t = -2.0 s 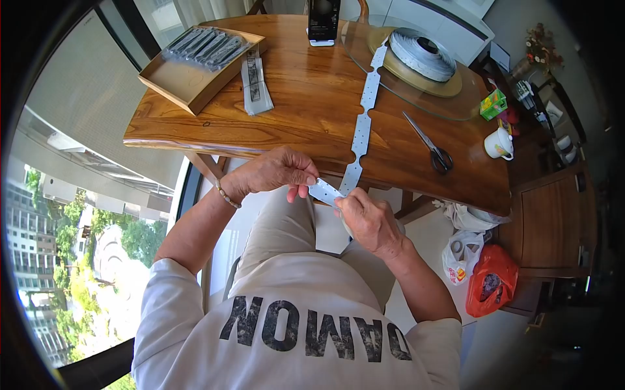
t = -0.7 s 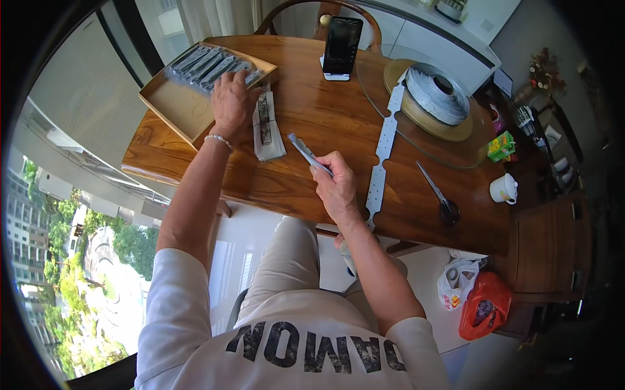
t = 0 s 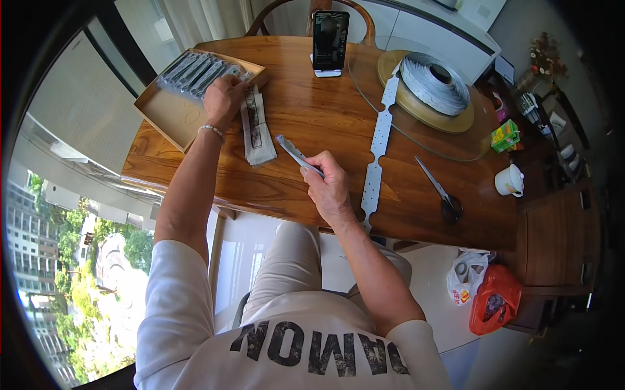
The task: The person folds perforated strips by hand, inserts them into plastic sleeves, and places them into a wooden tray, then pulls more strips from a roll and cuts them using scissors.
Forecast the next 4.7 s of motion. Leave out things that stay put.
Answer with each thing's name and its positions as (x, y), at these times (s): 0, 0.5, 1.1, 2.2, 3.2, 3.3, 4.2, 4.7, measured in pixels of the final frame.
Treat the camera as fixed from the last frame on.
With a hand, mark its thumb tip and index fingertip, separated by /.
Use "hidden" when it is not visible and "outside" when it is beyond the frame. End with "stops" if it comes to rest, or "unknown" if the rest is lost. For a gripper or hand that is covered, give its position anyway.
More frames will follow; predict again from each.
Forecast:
folded pale blue perforated strip: (299, 157) (300, 157) (300, 157) (372, 173) stops
clear printed plastic sleeve: (253, 107) (248, 103) (221, 46) (324, 161) (324, 192) (324, 193) (325, 190) (320, 161)
left hand: (246, 83)/(239, 85) (239, 83)/(235, 78) (207, 36)/(211, 39) (312, 136)/(301, 127) (321, 236)/(329, 222) (320, 234)/(327, 223) (322, 228)/(328, 218) (339, 182)/(336, 178)
right hand: (303, 169)/(306, 169) (304, 169)/(306, 168) (304, 168)/(306, 168) (374, 182)/(374, 181) (370, 186)/(373, 183) stops

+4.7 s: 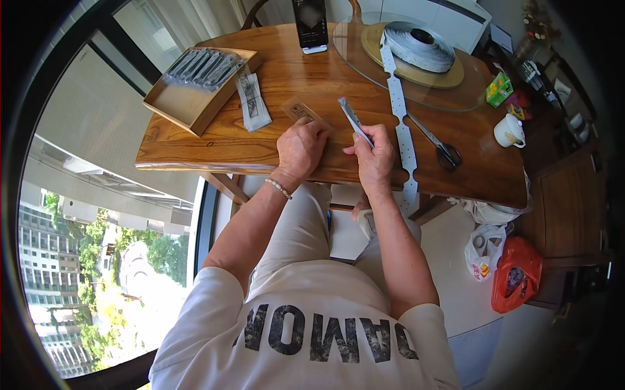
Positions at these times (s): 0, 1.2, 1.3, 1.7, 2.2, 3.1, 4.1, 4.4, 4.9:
folded pale blue perforated strip: (355, 123) (338, 112) (337, 114) (333, 117) (335, 116) (336, 120) (350, 157) (348, 157) (345, 160)
left hand: (327, 133)/(325, 131) (326, 138)/(323, 134) (326, 137)/(323, 133) (327, 134)/(323, 133) (326, 141)/(324, 137) (327, 143)/(321, 141) (327, 142)/(322, 140) (328, 142)/(323, 140) (334, 148)/(328, 147)
right hand: (356, 133)/(359, 130) (338, 122)/(340, 120) (337, 123)/(340, 121) (336, 129)/(340, 124) (337, 127)/(340, 122) (337, 131)/(339, 128) (359, 166)/(363, 162) (360, 172)/(362, 168) (359, 188)/(356, 175)

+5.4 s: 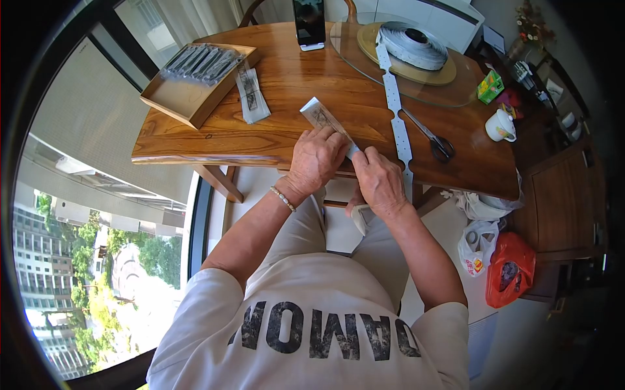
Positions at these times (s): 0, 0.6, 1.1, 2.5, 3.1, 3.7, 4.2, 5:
folded pale blue perforated strip: (353, 152) (339, 141) (328, 150) (321, 150) (320, 155) (301, 134) (314, 144) (254, 111)
clear printed plastic sleeve: (326, 123) (323, 123) (308, 127) (319, 147) (319, 154) (305, 136) (314, 144) (254, 111)
left hand: (342, 149)/(340, 142) (310, 129)/(326, 130) (313, 121)/(333, 123) (328, 142)/(350, 145) (326, 144)/(351, 147) (292, 110)/(316, 102) (305, 116)/(333, 118) (254, 117)/(262, 113)
right hand: (360, 174)/(361, 167) (350, 161)/(350, 153) (336, 166)/(336, 155) (345, 176)/(342, 167) (345, 178)/(340, 169) (362, 160)/(355, 159) (335, 164)/(334, 164) (315, 141)/(313, 137)

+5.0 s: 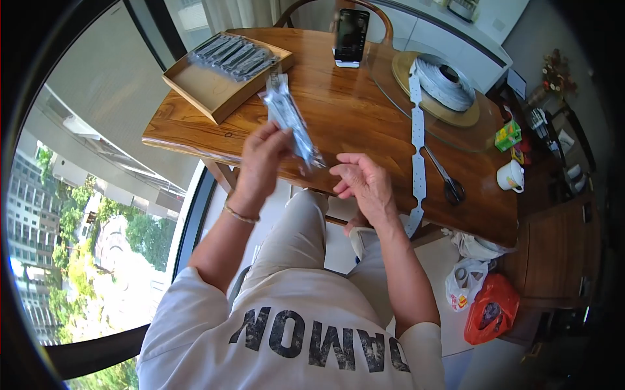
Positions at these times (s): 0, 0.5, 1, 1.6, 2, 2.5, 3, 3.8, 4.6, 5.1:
folded pale blue perforated strip: (290, 125) (228, 43) (236, 43) hidden hidden hidden hidden hidden hidden hidden
clear printed plastic sleeve: (290, 125) (228, 43) (236, 43) hidden hidden hidden hidden hidden hidden hidden
long pale blue perforated strip: (418, 150) (418, 150) (418, 150) (418, 150) (416, 175) (395, 187) (378, 183) (332, 181) (377, 198) (381, 204)
roll of pale blue perforated strip: (443, 83) (443, 83) (443, 83) (443, 83) (443, 83) (443, 83) (443, 83) (447, 84) (446, 99) (446, 99)
left hand: (286, 130)/(294, 126) (242, 53)/(243, 49) (266, 62)/(265, 50) (338, 155)/(338, 150) (338, 156)/(340, 151) (377, 199)/(389, 208) (379, 192)/(394, 205) (284, 255)/(291, 262) (353, 224)/(369, 232) (359, 216)/(376, 236)
right hand: (342, 167)/(340, 162) (365, 144)/(364, 142) (367, 144)/(365, 142) (444, 230)/(438, 225) (408, 234)/(406, 232) (381, 239)/(379, 240) (366, 241)/(363, 241) (355, 164)/(351, 172) (352, 260)/(349, 263) (350, 260)/(347, 263)

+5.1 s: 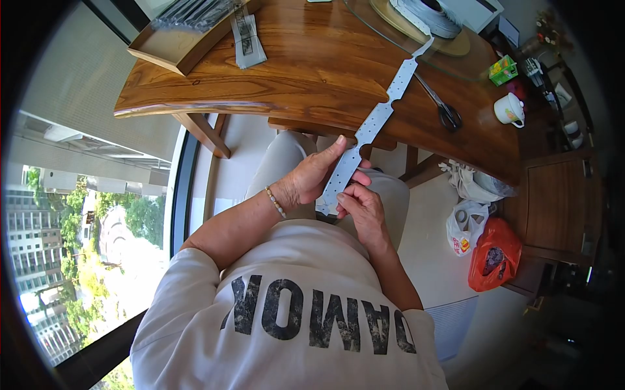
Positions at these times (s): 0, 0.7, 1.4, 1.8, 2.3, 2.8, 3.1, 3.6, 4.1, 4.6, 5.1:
long pale blue perforated strip: (369, 130) (348, 137) (278, 131) (320, 143) (356, 114) (357, 112) (358, 110) (362, 106) (298, 106) (277, 140) (291, 153)
roll of pale blue perforated strip: (429, 13) (431, 6) (417, 7) (424, 11) (424, 11) (424, 11) (424, 11) (424, 11) (425, 3) (420, 8) (423, 12)
left hand: (344, 142)/(366, 165) (315, 180)/(327, 189) (228, 244)/(234, 243) (281, 149)/(296, 154) (345, 148)/(360, 157) (344, 148)/(361, 156) (342, 146)/(363, 158) (347, 144)/(364, 160) (242, 219)/(254, 225) (223, 240)/(233, 247) (219, 199)/(230, 206)
right hand: (340, 195)/(337, 199) (369, 171)/(361, 173) (287, 138)/(285, 144) (316, 171)/(314, 177) (333, 184)/(332, 186) (333, 183)/(332, 186) (334, 183)/(332, 183) (334, 183)/(331, 181) (313, 125)/(306, 131) (279, 157)/(276, 164) (283, 174)/(279, 179)

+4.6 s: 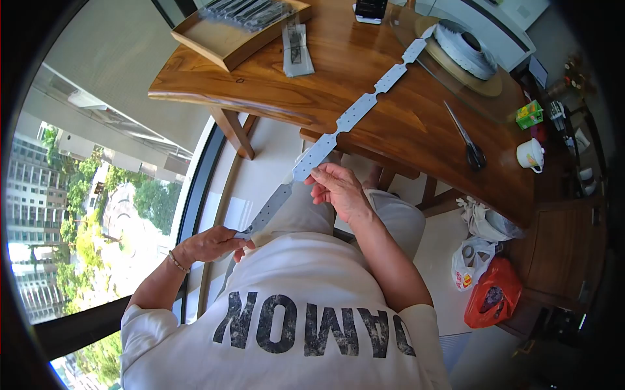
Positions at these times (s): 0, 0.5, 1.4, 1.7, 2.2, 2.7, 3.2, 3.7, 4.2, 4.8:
long pale blue perforated strip: (318, 154) (329, 168) (377, 138) (377, 137) (377, 138) (354, 136) (378, 163) (396, 144) stops
left hand: (245, 241)/(252, 249) (245, 199)/(255, 208) (361, 168)/(378, 179) (361, 167)/(379, 178) (358, 180)/(370, 190) (284, 241)/(289, 238) (341, 168)/(352, 175) (373, 177)/(387, 187) (378, 172)/(394, 188) (379, 177)/(388, 188)
right hand: (315, 170)/(310, 177) (316, 188)/(311, 191) (355, 200)/(349, 201) (355, 199)/(351, 196) (353, 202)/(349, 200) (364, 136)/(356, 141) (367, 192)/(362, 196) (366, 202)/(360, 203) (365, 203)/(364, 205) (377, 198)/(375, 199)

